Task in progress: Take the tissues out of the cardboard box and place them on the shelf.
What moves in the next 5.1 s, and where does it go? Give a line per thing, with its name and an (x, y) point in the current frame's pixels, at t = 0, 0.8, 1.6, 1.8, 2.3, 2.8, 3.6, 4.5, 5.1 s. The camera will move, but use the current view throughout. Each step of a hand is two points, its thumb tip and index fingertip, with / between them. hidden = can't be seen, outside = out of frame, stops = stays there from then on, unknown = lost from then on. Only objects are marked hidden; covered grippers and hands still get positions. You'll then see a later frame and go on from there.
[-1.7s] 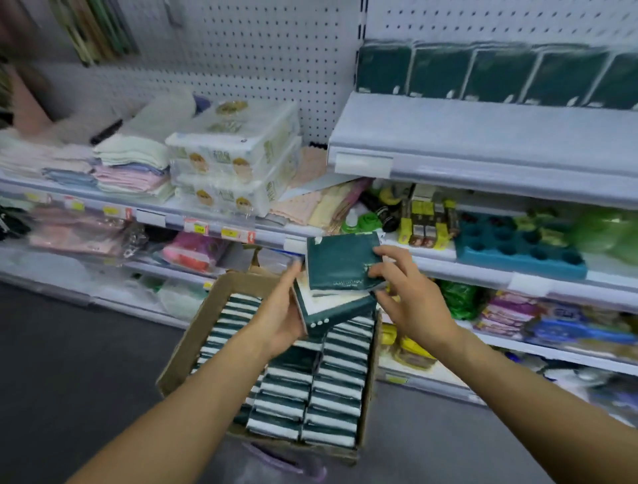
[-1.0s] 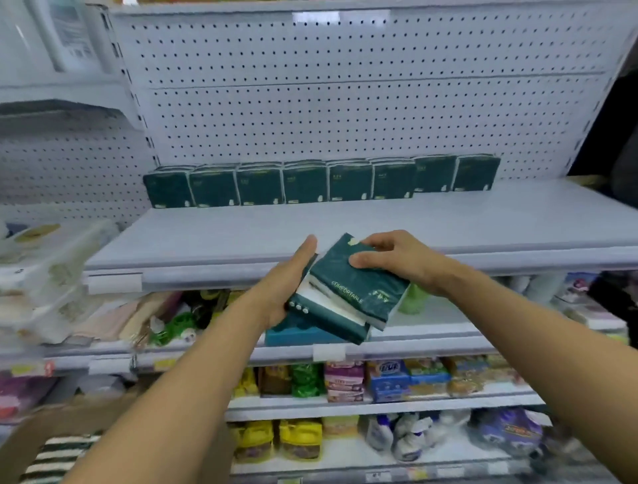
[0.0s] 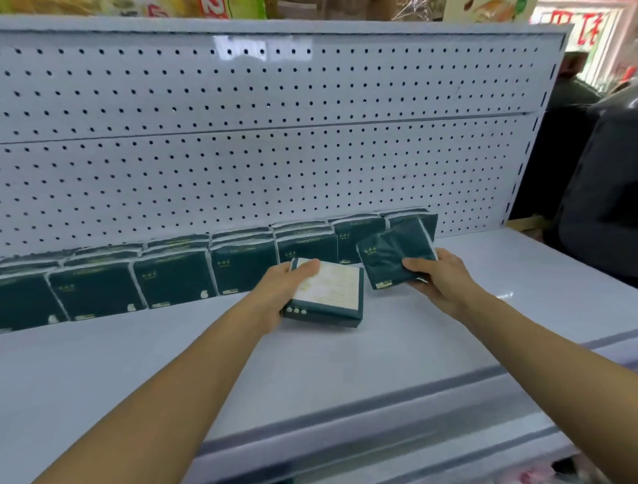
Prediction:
dark green tissue pack: (397, 253) (365, 250) (366, 249) (366, 249) (366, 249) (366, 249) (366, 249) hidden hidden
dark green tissue pack: (325, 291) (330, 277) (399, 247) (408, 252) (446, 249) (421, 240) (454, 248) hidden hidden
left hand: (321, 264)/(320, 272) (320, 255)/(318, 260) (365, 244)/(365, 254) (380, 252)/(377, 252) (383, 255)/(369, 211) (368, 257)/(364, 212) (338, 321)/(305, 267) unknown
right hand: (403, 262)/(410, 254) (383, 254)/(395, 247) (411, 245)/(408, 241) (419, 252)/(425, 229) (454, 252)/(458, 248) (429, 245)/(441, 238) (401, 299)/(411, 251) unknown

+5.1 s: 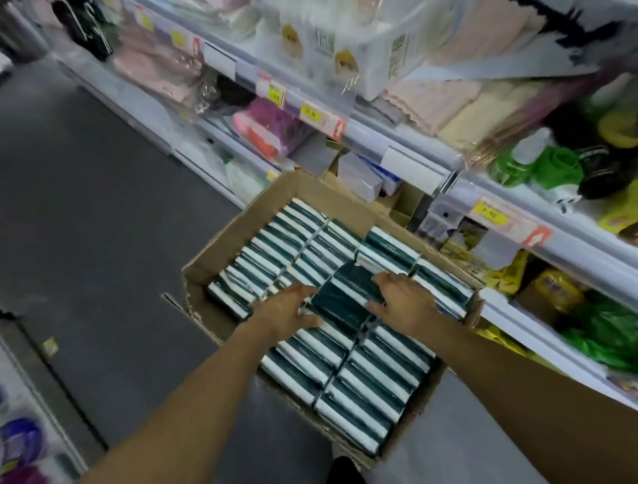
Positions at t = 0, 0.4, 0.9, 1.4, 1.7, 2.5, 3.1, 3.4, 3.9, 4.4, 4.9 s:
dark green tissue pack: (357, 283) (356, 278) (366, 240) (374, 250) (508, 368) hidden outside outside outside stops
dark green tissue pack: (329, 323) (330, 324) (310, 264) (270, 278) (351, 326) hidden outside outside outside outside outside
left hand: (325, 321)/(317, 289) (321, 324)/(322, 308) (296, 252)/(293, 260) (308, 245)/(304, 214) (428, 319)/(407, 243) unknown
right hand: (365, 298)/(375, 275) (373, 289)/(374, 272) (374, 270)/(384, 236) (412, 373)/(460, 256) (492, 343)/(561, 200) unknown

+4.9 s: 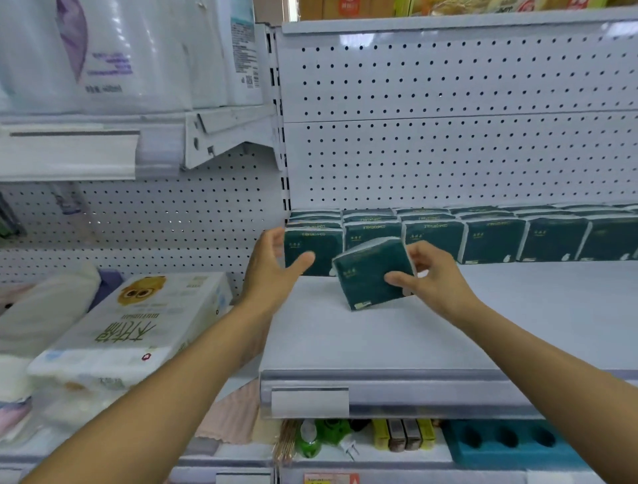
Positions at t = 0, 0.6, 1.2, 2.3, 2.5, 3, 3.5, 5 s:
dark green tissue pack: (375, 272) (374, 253) (374, 251) hidden hidden hidden hidden (378, 248)
dark green tissue pack: outside outside outside outside outside outside outside (466, 284)
dark green tissue pack: hidden hidden hidden outside outside outside outside (345, 322)
left hand: (311, 251)/(286, 230) (318, 260)/(282, 232) (321, 259)/(281, 231) outside outside outside outside (330, 285)/(315, 306)
right hand: (386, 275)/(397, 262) (380, 260)/(402, 245) (380, 260)/(408, 243) outside outside outside outside (481, 295)/(481, 289)

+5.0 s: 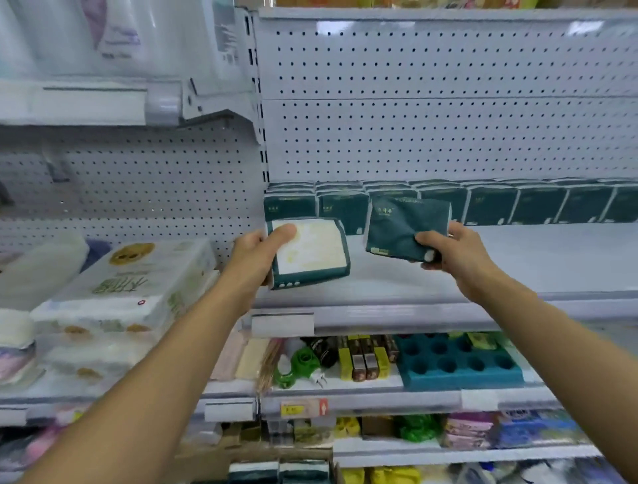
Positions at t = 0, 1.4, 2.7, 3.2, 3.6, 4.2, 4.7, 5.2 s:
dark green tissue pack: (407, 229) (397, 211) stops
dark green tissue pack: (308, 251) (379, 226) (455, 217) (447, 212) stops
left hand: (296, 221)/(286, 244) (350, 201)/(361, 218) (394, 226)/(393, 179) (391, 223)/(391, 182) (400, 226)/(390, 174) (314, 341)/(305, 293) outside/(198, 473) outside
right hand: (416, 236)/(418, 233) (391, 237)/(390, 213) (466, 212)/(476, 207) (454, 213)/(473, 195) (459, 211)/(482, 185) (366, 336)/(373, 296) outside outside

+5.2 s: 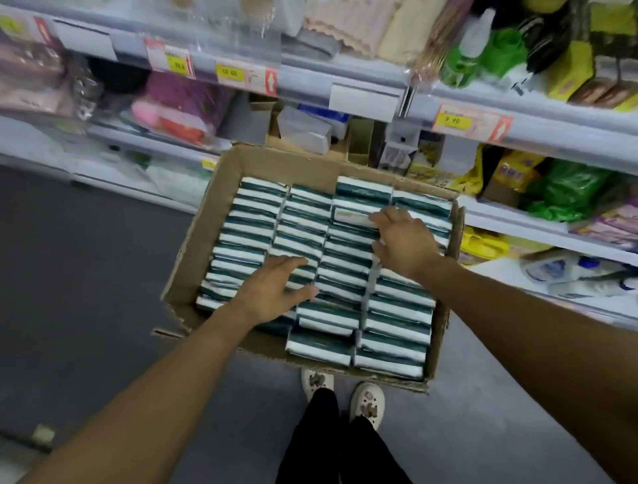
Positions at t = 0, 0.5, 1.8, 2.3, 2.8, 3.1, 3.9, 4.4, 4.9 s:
dark green tissue pack: (357, 215) (356, 215) outside hidden hidden outside outside outside outside
left hand: (316, 288)/(306, 258) (322, 318)/(318, 294) unknown
right hand: (376, 239)/(372, 212) (384, 219)/(384, 197) unknown

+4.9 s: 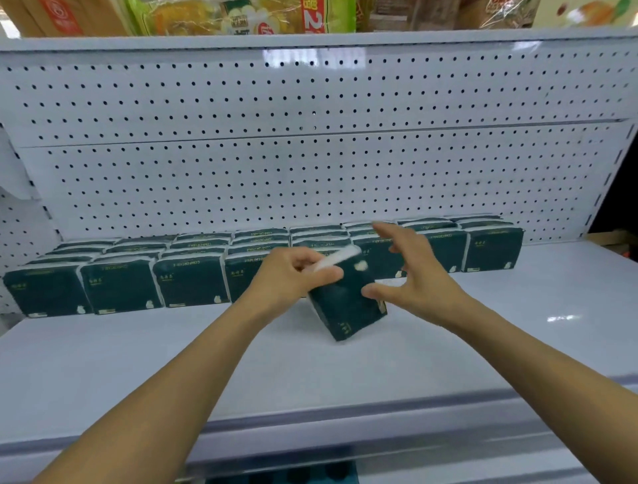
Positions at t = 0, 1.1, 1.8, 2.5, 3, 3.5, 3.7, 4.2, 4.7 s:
dark green tissue pack: (345, 293) (388, 266) stops
left hand: (343, 266)/(336, 266) (325, 278)/(325, 232) (326, 312)/(300, 254) outside outside outside outside outside outside
right hand: (362, 288)/(370, 226) (403, 267)/(414, 256) (374, 285)/(387, 243) outside outside outside outside outside outside

